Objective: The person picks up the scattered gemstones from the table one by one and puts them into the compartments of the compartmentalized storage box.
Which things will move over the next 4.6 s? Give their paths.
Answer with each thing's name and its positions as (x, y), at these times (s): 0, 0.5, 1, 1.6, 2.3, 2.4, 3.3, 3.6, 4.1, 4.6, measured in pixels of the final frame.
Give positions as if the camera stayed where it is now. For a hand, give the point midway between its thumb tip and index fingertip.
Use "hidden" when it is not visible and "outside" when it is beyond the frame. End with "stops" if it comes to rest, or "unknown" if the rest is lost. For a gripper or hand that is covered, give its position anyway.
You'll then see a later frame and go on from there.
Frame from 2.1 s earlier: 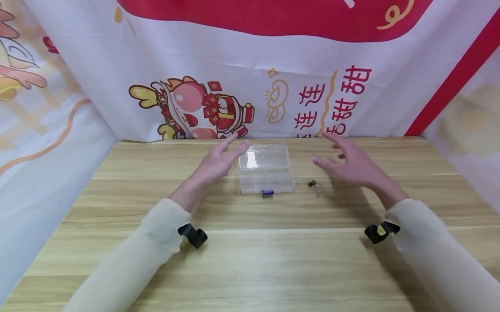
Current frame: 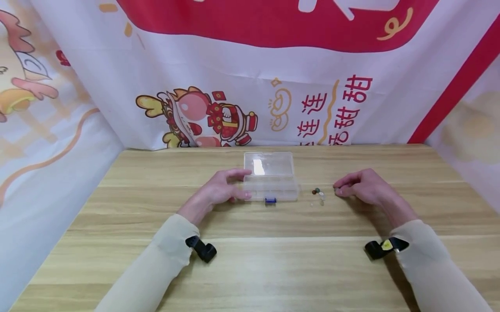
pale yellowish gemstone: (337, 191) (332, 184) (325, 178) (314, 175) (303, 172) (300, 171) (291, 177) stops
right hand: (329, 188) (328, 183) (321, 176) (310, 174) (299, 171) (297, 171) (289, 178) stops

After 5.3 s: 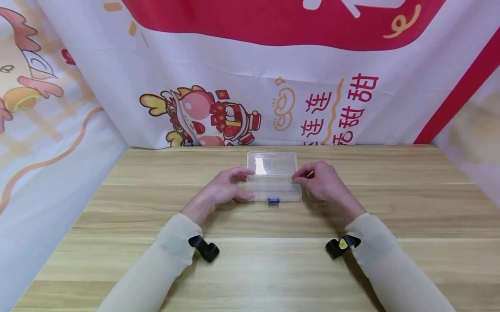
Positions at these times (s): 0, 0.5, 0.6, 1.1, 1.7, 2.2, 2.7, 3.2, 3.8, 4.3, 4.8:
dark red gemstone: (317, 192) (317, 192) (317, 192) (317, 192) (317, 192) (317, 192) (317, 192) (317, 192) (316, 191) (313, 183) (304, 170)
right hand: (291, 180) (291, 180) (291, 180) (291, 180) (291, 181) (303, 173) (314, 183) (312, 191) (311, 192) (309, 182) (299, 171)

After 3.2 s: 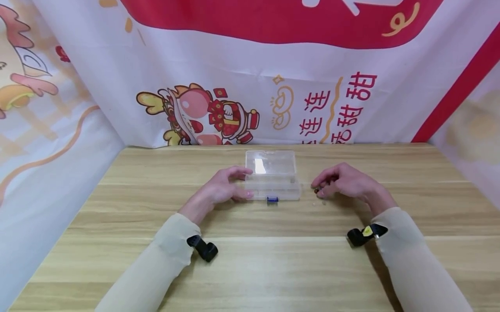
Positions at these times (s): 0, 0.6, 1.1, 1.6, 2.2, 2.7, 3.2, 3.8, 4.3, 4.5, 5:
dark red gemstone: (316, 191) (315, 190) (312, 182) (303, 169) (290, 170) (286, 174) (285, 176) stops
right hand: (311, 190) (310, 191) (308, 181) (298, 170) (285, 171) (282, 175) (282, 176) stops

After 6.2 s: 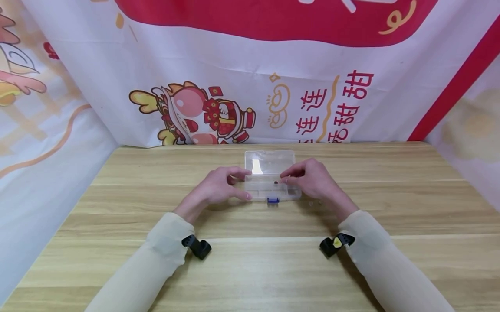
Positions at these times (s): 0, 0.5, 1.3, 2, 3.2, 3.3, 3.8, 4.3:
green gemstone: hidden (317, 189) (317, 189) (316, 188) (308, 173) (305, 173) (292, 172) (277, 173)
right hand: (278, 179) (296, 171) (313, 185) (310, 188) (304, 173) (301, 173) (288, 172) (275, 173)

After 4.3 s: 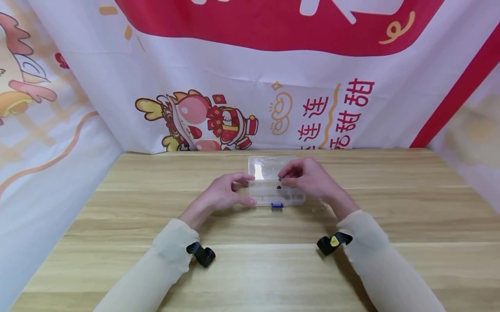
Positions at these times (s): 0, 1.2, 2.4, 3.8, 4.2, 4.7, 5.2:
green gemstone: (280, 179) (272, 185) (271, 186) (271, 190) stops
right hand: (278, 179) (269, 185) (269, 186) (274, 182) (293, 180) (310, 191) (321, 200)

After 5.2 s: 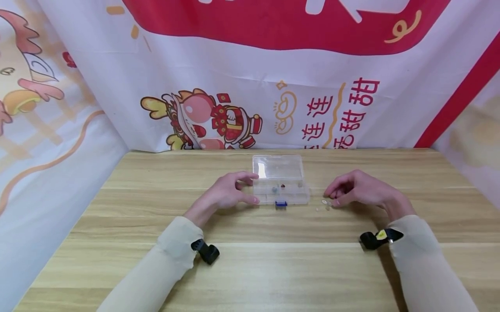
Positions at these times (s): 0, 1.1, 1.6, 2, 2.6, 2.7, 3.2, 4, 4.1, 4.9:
whitish gemstone: (324, 202) (326, 195) (317, 181) (307, 173) (291, 168) (288, 169) (271, 177) (265, 182) stops
right hand: (324, 199) (322, 195) (315, 182) (303, 174) (287, 169) (284, 169) (268, 178) (262, 184) stops

